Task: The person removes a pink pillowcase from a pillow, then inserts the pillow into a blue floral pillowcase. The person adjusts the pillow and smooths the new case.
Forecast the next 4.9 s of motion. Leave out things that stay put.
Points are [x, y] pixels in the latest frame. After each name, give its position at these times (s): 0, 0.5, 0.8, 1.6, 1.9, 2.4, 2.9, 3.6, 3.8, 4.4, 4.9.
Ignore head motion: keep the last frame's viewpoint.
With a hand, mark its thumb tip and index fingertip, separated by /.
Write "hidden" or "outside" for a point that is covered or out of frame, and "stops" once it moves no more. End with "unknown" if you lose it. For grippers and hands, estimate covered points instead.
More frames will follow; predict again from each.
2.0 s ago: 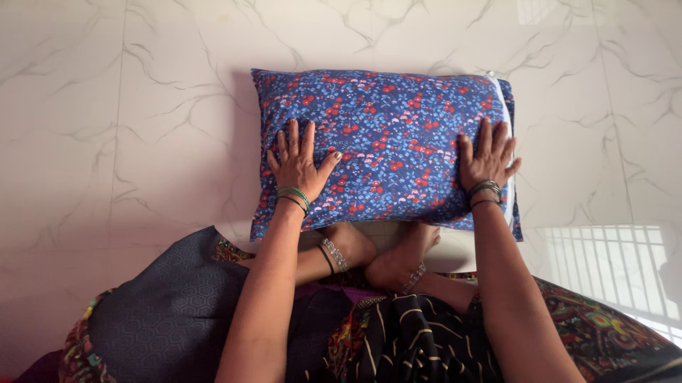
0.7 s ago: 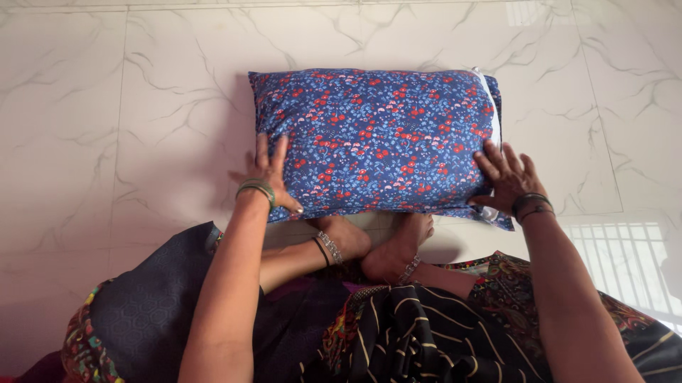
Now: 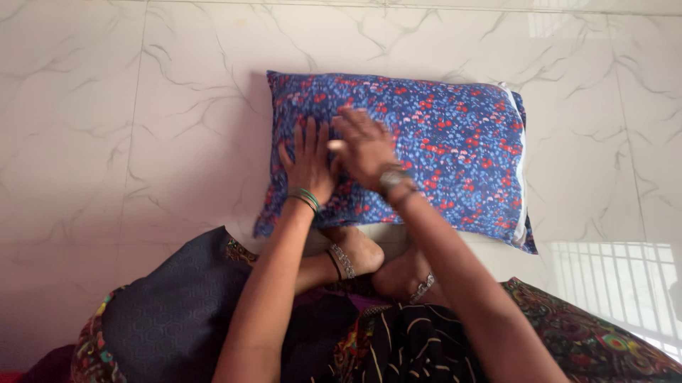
pillow in blue floral pillowcase: [396, 155] [397, 163] [395, 163] [384, 159] [429, 68] [387, 121] [392, 120] [396, 126] [397, 128] [394, 127] [404, 120]
left hand: [337, 157]/[319, 121] [355, 184]/[326, 148] [355, 185]/[327, 147] [279, 141]/[279, 146] [243, 104]/[236, 91] [289, 161]/[288, 173] [268, 190]/[270, 197] [324, 164]/[302, 133] [326, 168]/[301, 136] [306, 164]/[277, 150] [314, 166]/[289, 148]
right hand: [336, 147]/[341, 121] [353, 101]/[367, 92] [448, 101]/[458, 100] [496, 137]/[506, 135] [583, 130]/[600, 106] [555, 168]/[528, 167] [524, 158]/[526, 157] [459, 141]/[485, 124] [483, 158]/[510, 154] [484, 184]/[494, 176] [463, 205]/[487, 185]

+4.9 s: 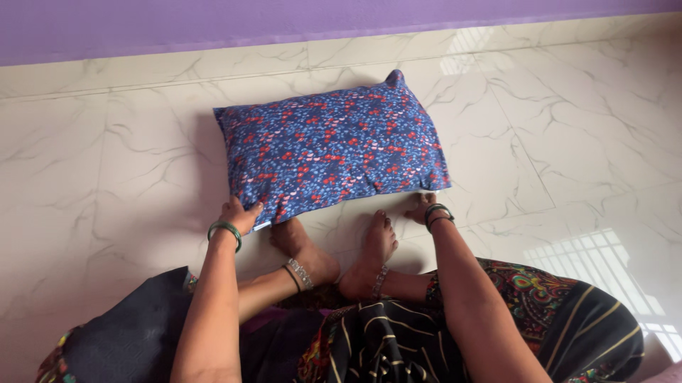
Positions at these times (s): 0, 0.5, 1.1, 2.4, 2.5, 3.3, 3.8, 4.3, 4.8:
left hand: [260, 204]/[233, 193] [106, 196]/[91, 172] [204, 247]/[209, 257] [376, 165]/[382, 197] [405, 168]/[411, 196] outside/[47, 371] [373, 298]/[373, 287] [372, 312]/[369, 301] [337, 223]/[339, 240]
right hand: [403, 214]/[420, 192] [433, 196]/[438, 190] [467, 209]/[465, 191] [455, 236]/[439, 208] [449, 241]/[430, 211] [366, 237]/[372, 227] [353, 210]/[353, 205] [365, 169]/[369, 165] [343, 213]/[346, 204]

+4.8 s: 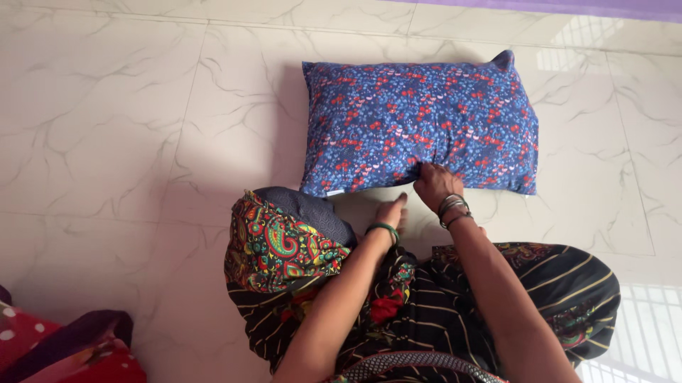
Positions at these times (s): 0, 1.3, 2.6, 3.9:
pillow in blue floral pillowcase: [420, 126] [430, 124] [423, 136] [415, 140]
left hand: [408, 193]/[405, 209] [350, 180]/[345, 180] [350, 197]/[355, 201] [346, 197]/[355, 203]
right hand: [420, 183]/[423, 177] [501, 187]/[499, 194] [463, 160]/[492, 142] [537, 177]/[542, 187]

